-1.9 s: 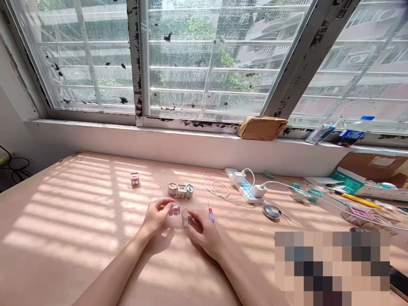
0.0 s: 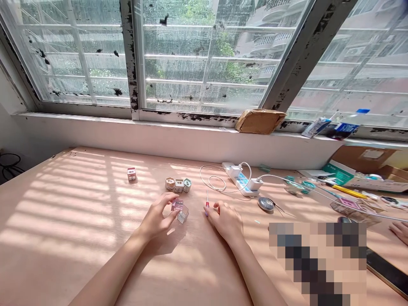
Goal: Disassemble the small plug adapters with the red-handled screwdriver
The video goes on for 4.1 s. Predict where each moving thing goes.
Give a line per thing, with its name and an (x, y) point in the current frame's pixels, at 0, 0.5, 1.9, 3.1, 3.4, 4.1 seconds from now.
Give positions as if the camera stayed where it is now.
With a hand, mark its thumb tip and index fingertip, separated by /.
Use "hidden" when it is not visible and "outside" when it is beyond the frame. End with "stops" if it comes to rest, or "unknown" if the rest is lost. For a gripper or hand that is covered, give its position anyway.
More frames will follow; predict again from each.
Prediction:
pink plastic sharpener-like insert: (177, 204) (182, 208) (182, 211) stops
left hand: (177, 209)/(179, 196) (182, 214)/(184, 204) (183, 216)/(186, 206) (181, 217)/(185, 209) (181, 217)/(185, 209) (183, 216)/(186, 205)
right hand: (207, 207)/(214, 210) (209, 208)/(211, 212) (218, 200)/(219, 199) (215, 206)/(216, 205) (215, 206)/(217, 205) (212, 207)/(212, 213)

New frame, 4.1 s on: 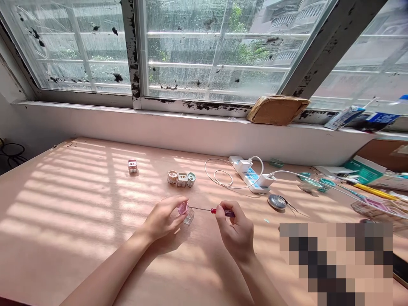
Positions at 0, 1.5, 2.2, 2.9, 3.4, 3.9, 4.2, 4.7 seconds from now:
right hand: (219, 205)/(218, 211) (218, 207)/(215, 205) (219, 208)/(217, 204) (220, 207)/(218, 200) (221, 206)/(219, 203) (223, 205)/(219, 207) (223, 207)/(219, 203) (216, 209)/(219, 203)

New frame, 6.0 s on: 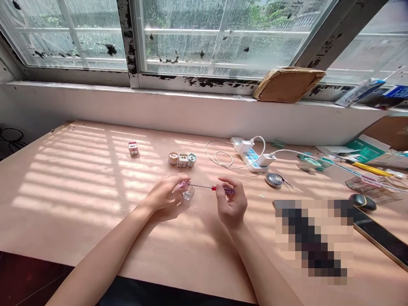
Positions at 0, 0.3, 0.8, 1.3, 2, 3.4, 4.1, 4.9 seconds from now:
pink plastic sharpener-like insert: (184, 184) (184, 184) (183, 184) (183, 184) (182, 184) (180, 184) (187, 191) (188, 192)
red-handled screwdriver: (214, 188) (213, 188) (213, 187) (213, 188) (216, 189) (220, 186) (201, 180) (201, 180)
left hand: (182, 191)/(191, 179) (183, 190)/(191, 180) (183, 190)/(190, 180) (182, 189)/(189, 179) (183, 188)/(187, 178) (182, 190)/(182, 179) (188, 199)/(185, 186) (189, 199)/(189, 190)
right hand: (217, 185)/(218, 179) (216, 184)/(217, 181) (217, 183)/(216, 180) (218, 183)/(217, 180) (220, 183)/(219, 181) (223, 181)/(220, 180) (194, 196)/(193, 188) (196, 197)/(195, 193)

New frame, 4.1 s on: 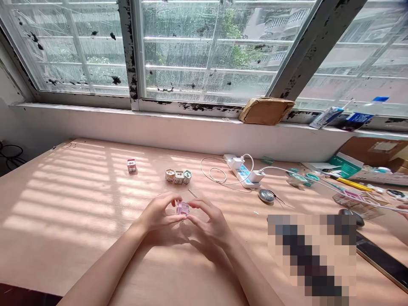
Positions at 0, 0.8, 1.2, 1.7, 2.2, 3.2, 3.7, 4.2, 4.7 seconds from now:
left hand: (184, 216)/(181, 204) (184, 217)/(185, 208) (183, 216)/(189, 207) (183, 214)/(187, 204) (183, 216)/(185, 207) (184, 213)/(187, 204) (183, 213)/(184, 205) (181, 207)/(182, 195) (182, 208)/(189, 201)
right hand: (189, 213)/(188, 205) (191, 214)/(190, 210) (192, 213)/(191, 211) (193, 213)/(192, 211) (193, 215)/(192, 213) (190, 208)/(190, 209) (191, 209)/(192, 211) (190, 207)/(191, 207) (192, 206)/(189, 206)

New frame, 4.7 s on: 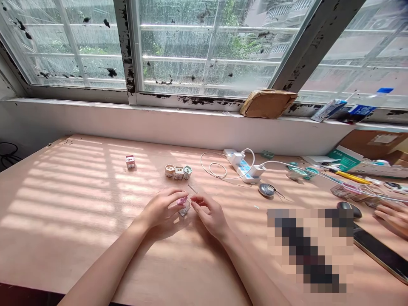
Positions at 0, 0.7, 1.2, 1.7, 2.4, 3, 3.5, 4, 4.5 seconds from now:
pink plastic sharpener-like insert: (183, 201) (182, 204) (192, 193) (194, 194) (202, 191) (190, 197) (185, 198) (185, 199) (176, 189)
small clear plastic casing: (184, 210) (184, 211) (184, 200) (180, 193) (184, 197) (181, 199) (180, 201) (182, 203) (174, 193)
left hand: (183, 203)/(190, 196) (186, 216)/(191, 195) (184, 209)/(186, 194) (183, 200)/(181, 187) (185, 206)/(186, 192) (183, 206)/(186, 192) (183, 208)/(187, 191) (184, 209)/(189, 193) (174, 196)/(176, 186)
right hand: (193, 202)/(190, 201) (190, 204)/(187, 197) (196, 201)/(192, 199) (203, 200)/(199, 198) (210, 199)/(207, 197) (197, 203)/(192, 203) (193, 205)/(186, 203) (193, 204)/(186, 203) (194, 204)/(187, 196)

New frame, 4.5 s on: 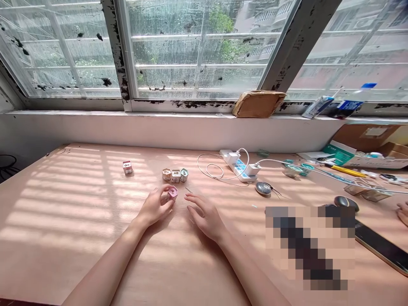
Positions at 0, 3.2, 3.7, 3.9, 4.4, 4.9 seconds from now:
pink plastic sharpener-like insert: (173, 192) (165, 184) (165, 184) (165, 184) (165, 184) (154, 171)
small clear plastic casing: (171, 196) (164, 190) (164, 190) (164, 190) (164, 188) (153, 176)
right hand: (190, 206)/(184, 199) (212, 188)/(209, 188) stops

